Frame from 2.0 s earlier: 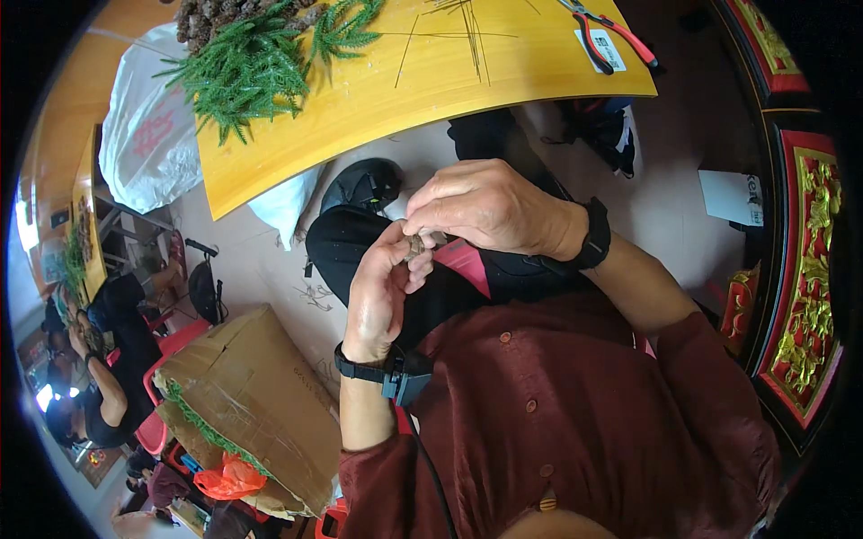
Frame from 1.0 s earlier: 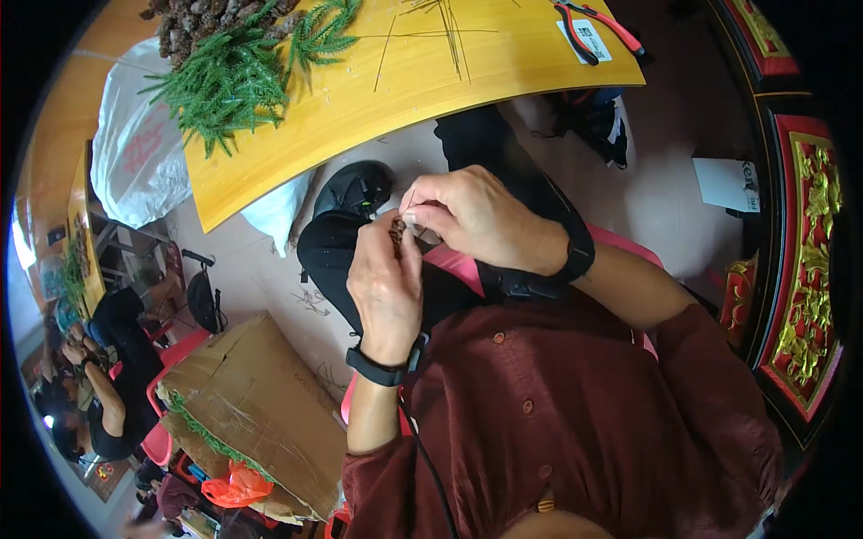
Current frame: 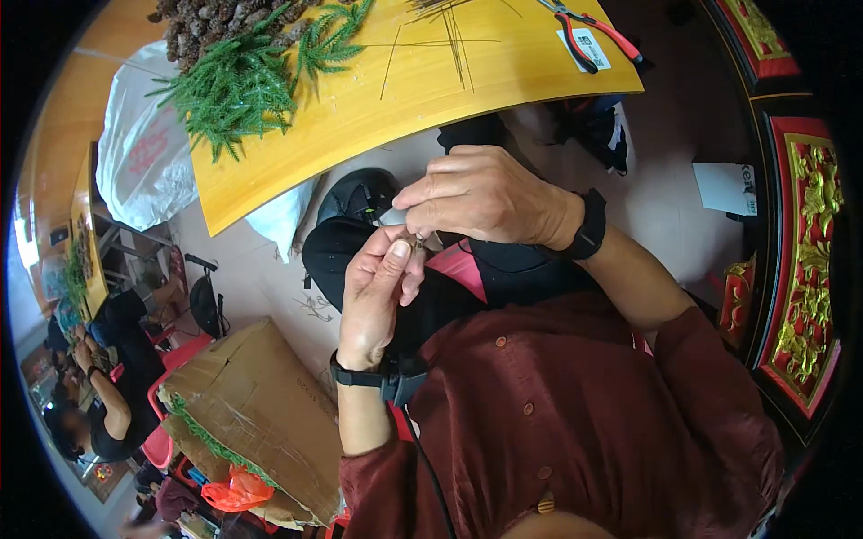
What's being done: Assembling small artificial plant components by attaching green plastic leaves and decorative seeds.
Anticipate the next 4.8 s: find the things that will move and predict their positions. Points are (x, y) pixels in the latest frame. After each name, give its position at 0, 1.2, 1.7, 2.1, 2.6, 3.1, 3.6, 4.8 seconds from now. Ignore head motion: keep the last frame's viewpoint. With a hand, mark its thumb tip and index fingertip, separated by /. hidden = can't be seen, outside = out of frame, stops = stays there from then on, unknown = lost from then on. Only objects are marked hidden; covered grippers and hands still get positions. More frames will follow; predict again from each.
small brown pine cone with wire stem: (410, 243) (342, 235) (364, 222) (391, 248) (469, 220) (539, 136) (573, 167) (410, 234)
green plastic leaf sprig: (329, 40) (329, 40) (329, 40) (329, 40) (329, 40) (329, 40) (341, 29) (353, 162)
left hand: (402, 242)/(421, 233) (329, 237)/(357, 219) (349, 224)/(375, 206) (376, 247)/(397, 218) (464, 215)/(414, 154) (458, 31)/(418, 9) outside (264, 201)/(247, 172)

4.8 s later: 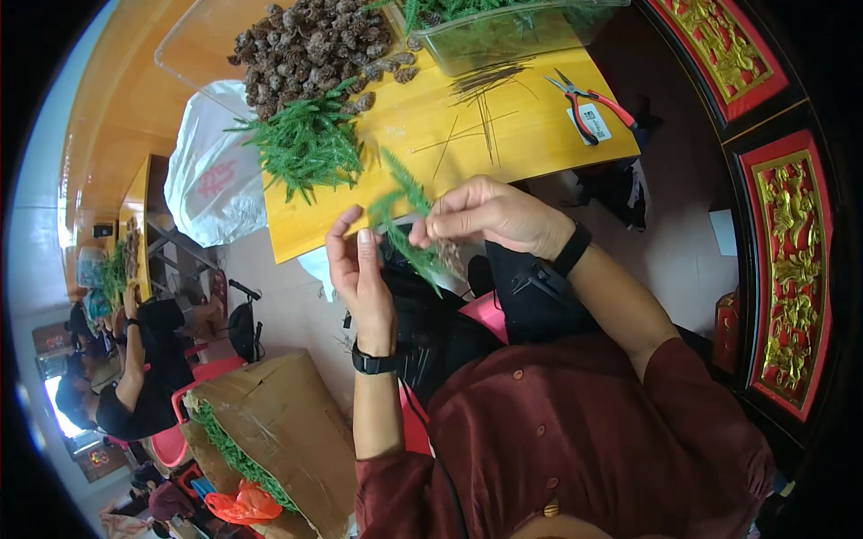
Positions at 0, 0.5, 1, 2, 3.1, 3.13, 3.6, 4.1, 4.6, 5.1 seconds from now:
small brown pine cone with wire stem: (449, 253) (476, 250) (458, 277) (466, 280) (456, 273) (455, 273) (440, 271) (441, 271) (449, 271) (447, 275)
green plastic leaf sprig: (405, 216) (423, 246) (418, 233) (432, 253) (427, 261) (426, 261) (425, 268) (441, 268) (447, 266) (448, 265)
left hand: (369, 232)/(357, 214) (403, 256)/(389, 229) (402, 257)/(388, 241) (422, 259)/(427, 251) (411, 260)/(422, 256) (411, 260)/(422, 256) (410, 263)/(423, 259) (420, 269)/(428, 257) (428, 266)/(434, 260) (435, 271)/(433, 261)
right hand: (435, 225)/(421, 240) (465, 240)/(466, 248) (448, 259)/(452, 262) (460, 257)/(468, 252) (455, 265)/(445, 222) (454, 266)/(443, 222) (448, 284)/(433, 257) (452, 275)/(449, 252) (458, 279)/(453, 261) (452, 282)/(442, 248)

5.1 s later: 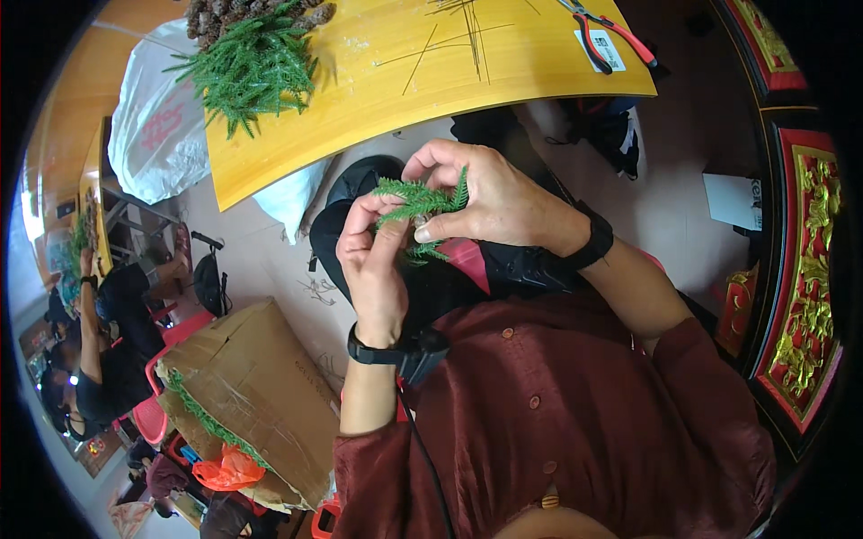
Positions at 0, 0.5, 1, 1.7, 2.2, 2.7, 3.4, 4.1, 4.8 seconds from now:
small brown pine cone with wire stem: (419, 221) hidden hidden (414, 241) (411, 237) (411, 239) (413, 254) (416, 272) hidden
green plastic leaf sprig: (421, 203) (413, 204) (417, 216) (441, 236) (439, 235) (432, 249) (439, 227) (443, 280) (428, 243)
left hand: (400, 216)/(398, 201) (408, 216)/(401, 207) (395, 209)/(396, 202) (407, 216)/(412, 200) (407, 214)/(413, 203) (409, 211)/(418, 204) (427, 208)/(422, 206) (427, 244)/(432, 239) (409, 235)/(407, 232)
right hand: (427, 232)/(411, 181) (405, 228)/(397, 171) (418, 211)/(409, 182) (420, 190)/(421, 190) (424, 199)/(426, 198) (425, 205)/(425, 198) (440, 188)/(443, 184) (450, 240)/(439, 229) (586, 32)/(620, 5)

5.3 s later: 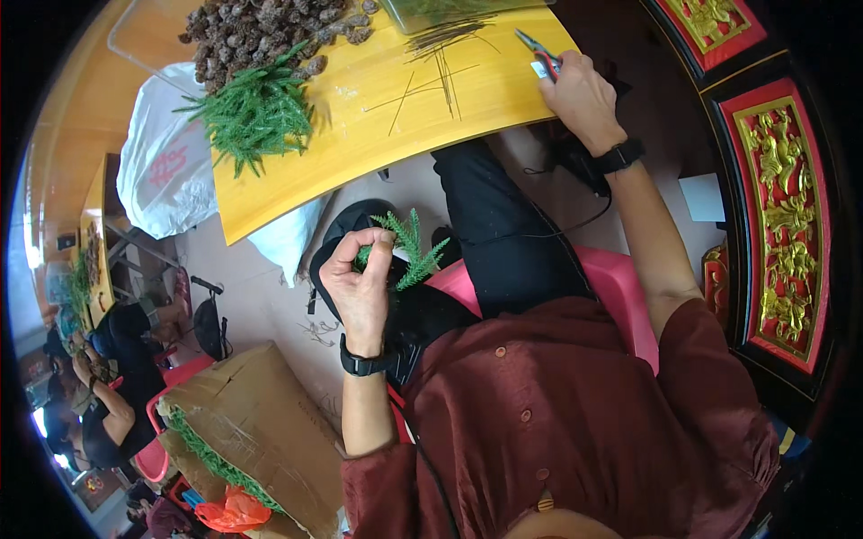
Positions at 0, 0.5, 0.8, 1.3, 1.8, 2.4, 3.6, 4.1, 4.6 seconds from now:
small brown pine cone with wire stem: hidden hidden (403, 251) (384, 264) (391, 277) (402, 269) hidden hidden hidden
green plastic leaf sprig: (409, 252) (412, 243) (418, 248) (406, 265) (407, 290) (418, 279) (407, 282) (407, 270) (413, 228)
red and black needle-nose pliers: (549, 62) (421, 181) (424, 183) (430, 218) (433, 227) (431, 227) hidden (436, 214) (435, 200)
left hand: (384, 238)/(386, 238) (385, 228)/(386, 226) (392, 226)/(395, 227) (373, 235)/(380, 239) (377, 247)/(390, 257) (399, 246)/(411, 246) (392, 239)/(404, 242) (394, 231)/(402, 234) (396, 224)/(389, 217)
right hand: (547, 75)/(564, 59) (405, 227)/(410, 210) (416, 225)/(423, 222) (448, 222)/(424, 204) (445, 225)/(425, 208) (447, 232)/(431, 217) unknown

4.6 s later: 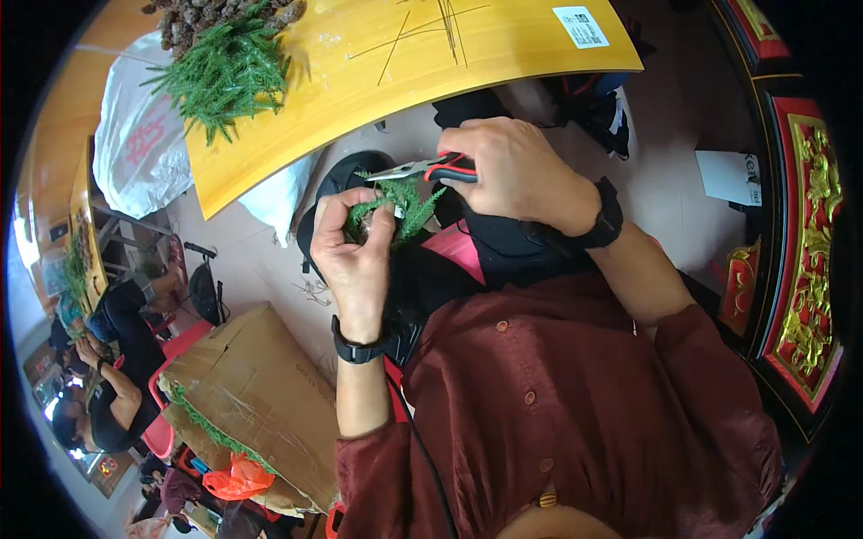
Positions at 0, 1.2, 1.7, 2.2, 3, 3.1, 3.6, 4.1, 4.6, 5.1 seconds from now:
small brown pine cone with wire stem: hidden hidden hidden hidden hidden hidden hidden hidden (430, 393) (407, 383)
green plastic leaf sprig: (401, 210) (386, 195) (374, 242) (352, 287) (428, 373) (424, 371) (425, 379) (437, 409) (442, 397) (440, 380)
red and black needle-nose pliers: (431, 168) (420, 183) (402, 175) (400, 163) (451, 233) (449, 234) (451, 236) (460, 254) (451, 244) (452, 215)
left hand: (379, 205)/(369, 197) (377, 199)/(363, 190) (351, 221)/(354, 209) (333, 279)/(328, 260) (405, 371)/(397, 357) (405, 369)/(399, 352) (408, 376)/(405, 357) (421, 402)/(423, 382) (426, 392)/(429, 371) (416, 401)/(377, 358)
right hand: (459, 177)/(457, 158) (442, 197)/(453, 181) (426, 197)/(429, 185) (438, 277)/(425, 245) (486, 361)/(476, 333) (485, 360)/(475, 334) (487, 368)/(479, 338) (497, 380)/(471, 354) (482, 377)/(472, 354) (514, 358)/(495, 327)

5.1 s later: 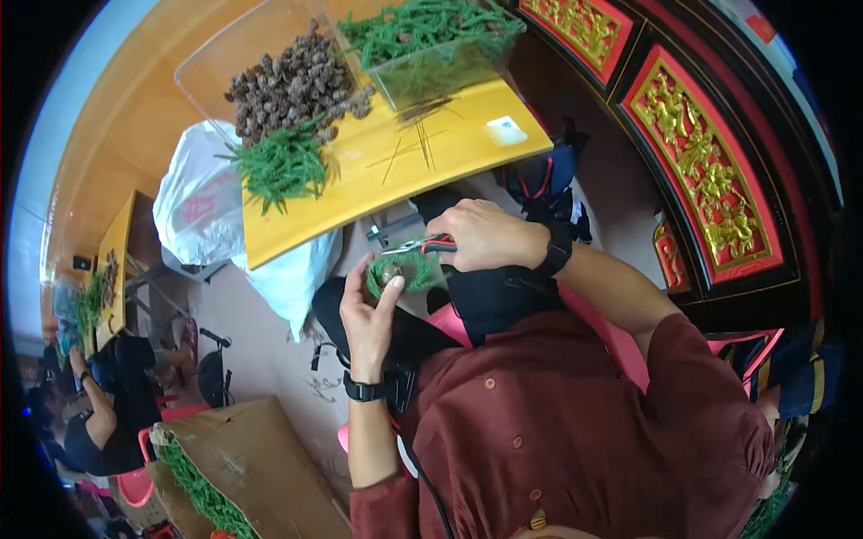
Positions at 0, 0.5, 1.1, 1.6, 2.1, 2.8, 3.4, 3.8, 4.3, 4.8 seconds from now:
green plastic leaf sprig: (409, 271) (393, 45) hidden hidden hidden hidden hidden hidden hidden hidden
red and black needle-nose pliers: (425, 245) (431, 38) (472, 122) (481, 125) stops
thin brown wire: (391, 162) (391, 162) (391, 162) (391, 162) (400, 168) (400, 141) (398, 142) (382, 194) (384, 262) (383, 260)
small brown pine cone: (328, 133) (328, 133) (328, 133) (328, 133) (328, 133) (328, 133) (330, 119) (359, 218) (373, 259) (370, 260)
left hand: (395, 281)/(376, 258) (370, 267)/(351, 250) (406, 204)/(387, 177) (398, 175)/(393, 155) (402, 187)/(386, 149) (397, 154)/(374, 131) (354, 102)/(346, 100) (363, 180)/(363, 174) (350, 226)/(352, 222) (358, 221)/(355, 210)
right hand: (445, 250)/(434, 239) (402, 61)/(429, 34) (462, 121)/(470, 101) (424, 145)/(419, 131) (408, 169)/(402, 157) (422, 99)/(423, 100) (448, 110)/(441, 98) (411, 156)/(403, 153) (380, 221)/(380, 215) (386, 217)/(386, 208)

